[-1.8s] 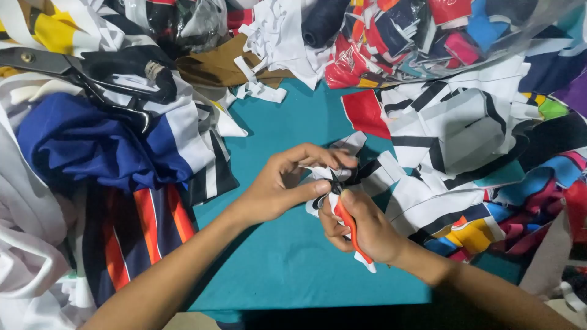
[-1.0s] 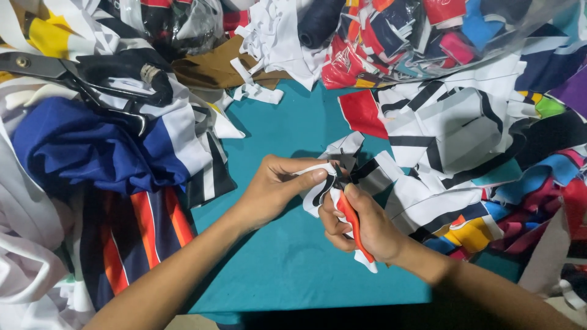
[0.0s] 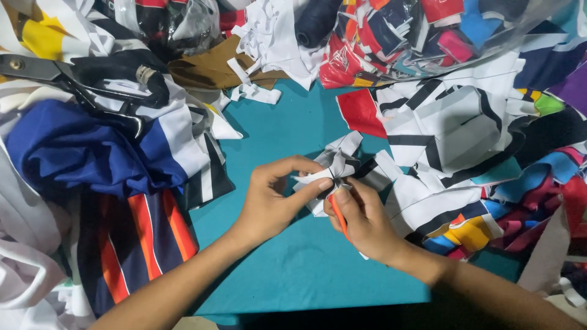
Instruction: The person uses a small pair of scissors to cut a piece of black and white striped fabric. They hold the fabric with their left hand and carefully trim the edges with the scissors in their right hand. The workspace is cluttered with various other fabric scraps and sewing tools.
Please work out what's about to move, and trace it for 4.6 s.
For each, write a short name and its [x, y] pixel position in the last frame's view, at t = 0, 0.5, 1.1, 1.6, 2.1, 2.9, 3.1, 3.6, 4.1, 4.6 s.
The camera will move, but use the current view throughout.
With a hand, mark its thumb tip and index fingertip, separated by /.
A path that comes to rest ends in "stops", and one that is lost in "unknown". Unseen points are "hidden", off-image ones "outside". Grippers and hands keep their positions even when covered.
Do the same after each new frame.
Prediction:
left hand: [329, 181]/[329, 170] [319, 169]/[320, 161] [322, 171]/[324, 165] [321, 173]/[323, 165] [320, 173]/[322, 167] [323, 178]/[325, 169] [323, 177]/[323, 166] [322, 176]/[323, 171] [324, 179]/[325, 172] [324, 181]/[324, 175]

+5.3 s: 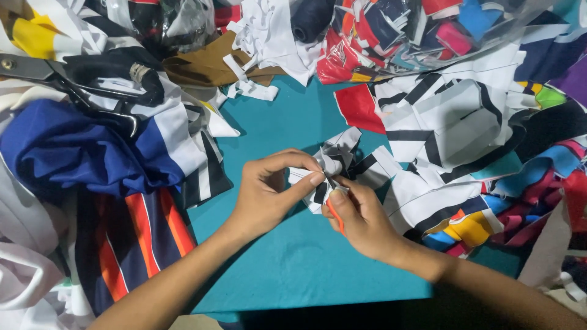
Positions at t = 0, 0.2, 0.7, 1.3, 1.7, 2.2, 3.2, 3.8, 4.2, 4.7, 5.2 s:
small snips with orange, white and navy wrapped handle: [335, 209] [335, 209] [334, 210] [335, 210] [350, 198] [362, 141] [297, 131] stops
small white fabric scrap with black bands: [320, 177] [319, 177] [320, 178] [320, 180] [314, 176] [321, 174] [312, 168] [394, 150] [428, 169] [446, 147] [436, 174]
left hand: [324, 176]/[323, 170] [323, 177]/[323, 170] [323, 177]/[321, 170] [325, 179]/[330, 171] [311, 156]/[311, 150] [330, 192]/[317, 134] [290, 150]/[305, 146] [344, 148]/[360, 123] [406, 182]/[419, 175] [418, 181]/[426, 157] [427, 182]/[408, 176]
right hand: [332, 187]/[320, 207] [333, 188]/[321, 209] [333, 188]/[314, 201] [335, 191]/[308, 190] [356, 173]/[340, 201] [348, 153]/[360, 119] [326, 210]/[309, 166] [396, 123]/[389, 125] [434, 161]/[439, 156] [444, 246]/[465, 151] [435, 188]/[439, 169]

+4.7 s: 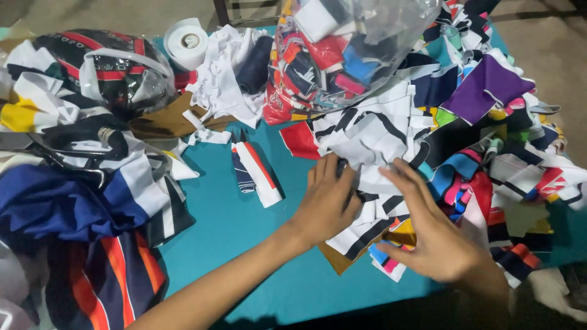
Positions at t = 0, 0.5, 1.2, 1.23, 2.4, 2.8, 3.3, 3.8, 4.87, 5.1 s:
small snips with orange, white and navy wrapped handle: [252, 169] [252, 169] [252, 169] [252, 169] [244, 156] [246, 142] [233, 160] [244, 154] [257, 170] [274, 168]
small white fabric scrap with black bands: [369, 165] [366, 188] [379, 165] [378, 164] hidden hidden hidden hidden hidden hidden
left hand: [353, 196]/[357, 175] [359, 196]/[346, 193] [377, 191]/[377, 150] [375, 191]/[376, 153] [221, 177]/[222, 168] [203, 174]/[198, 158] [224, 184]/[214, 159] [198, 162]/[212, 179] [251, 203]/[241, 216] [261, 212]/[248, 225]
right hand: [382, 250]/[381, 167] [366, 200]/[368, 184] [383, 178]/[395, 157] [378, 179]/[386, 157] [242, 182]/[258, 156] [251, 156]/[251, 140] [226, 164]/[221, 152] [245, 151]/[235, 144] [256, 133]/[252, 153] [277, 120]/[271, 143]

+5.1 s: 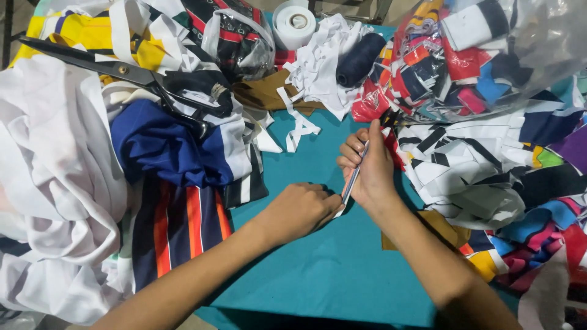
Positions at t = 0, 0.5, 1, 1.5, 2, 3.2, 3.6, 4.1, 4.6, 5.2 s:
small snips with orange, white and navy wrapped handle: [359, 165] [340, 165] [252, 174] [335, 159] [251, 210] [417, 197] [343, 187] [372, 199] [420, 184] [416, 152]
black fabric with white stripes: [246, 183] hidden hidden hidden hidden [358, 187] [315, 172] [313, 183] [365, 176] [316, 135]
royal blue fabric with white band: [169, 147] [169, 147] [176, 151] [231, 163] [214, 156] [228, 159] [195, 157] [183, 174] [188, 175] [182, 177]
left hand: [340, 205]/[322, 214] [300, 203]/[297, 190] [203, 184]/[200, 175] [307, 230]/[301, 179] [209, 176]/[220, 158] [269, 203]/[264, 157] [228, 168]/[239, 152] [275, 208]/[282, 160] [317, 200]/[313, 166] [248, 72]/[264, 85]
right hand: [378, 119]/[366, 140] [313, 148]/[333, 166] [225, 157]/[230, 160] [323, 120]/[335, 138] [245, 214]/[229, 184] [406, 207]/[406, 189] [343, 192]/[340, 168] [345, 207]/[357, 199] [403, 182]/[409, 184] [403, 152]/[410, 143]

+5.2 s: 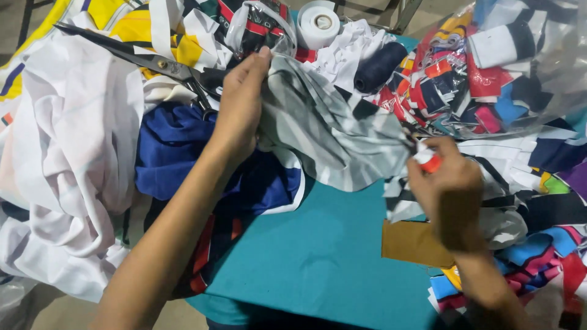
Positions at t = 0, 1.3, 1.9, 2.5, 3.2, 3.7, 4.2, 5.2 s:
small snips with orange, white and navy wrapped handle: [428, 159] [428, 157] [404, 162] [380, 184] [397, 199] [399, 197] [372, 224] [404, 189]
black fabric with white stripes: [330, 133] [330, 188] [342, 160] [341, 148] [348, 155] [346, 149] [355, 152] [344, 138]
royal blue fabric with white band: [197, 160] [197, 160] [197, 160] [185, 157] [199, 158] stops
left hand: [275, 60]/[288, 75] [310, 106]/[308, 97] [327, 167]/[323, 129] [293, 169]/[294, 131] [318, 162]/[312, 139] [321, 170]/[312, 118] [325, 175]/[328, 142] [337, 199]/[343, 176]
right hand: [413, 159]/[423, 151] [425, 155]/[429, 143] [391, 152]/[393, 153] [366, 183]/[362, 166] [372, 191]/[377, 201] [374, 192]/[387, 194] [348, 206]/[366, 217] [383, 169]/[392, 185]

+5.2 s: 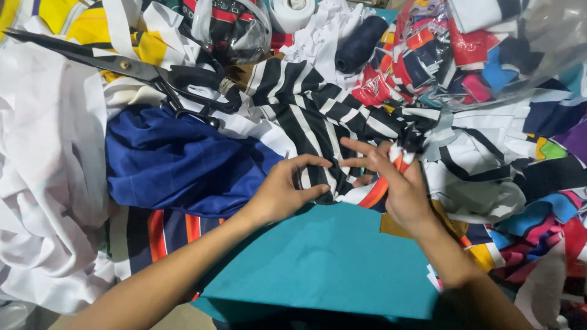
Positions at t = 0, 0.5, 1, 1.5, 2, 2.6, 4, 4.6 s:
small snips with orange, white and navy wrapped handle: [392, 171] [400, 172] [399, 179] [375, 215] [364, 224] [363, 228] stops
left hand: [325, 188]/[329, 164] [324, 190]/[320, 141] [326, 191]/[316, 141] [321, 180]/[334, 173] [324, 178]/[323, 141] [334, 182]/[336, 151] [343, 183]/[334, 162] [342, 183]/[335, 161]
right hand: [368, 152]/[379, 169] [385, 146]/[377, 153] [378, 156]/[376, 165] [363, 173]/[352, 202] [362, 189]/[343, 220] [363, 191]/[341, 220] [359, 193]/[352, 228] [357, 195]/[344, 224]

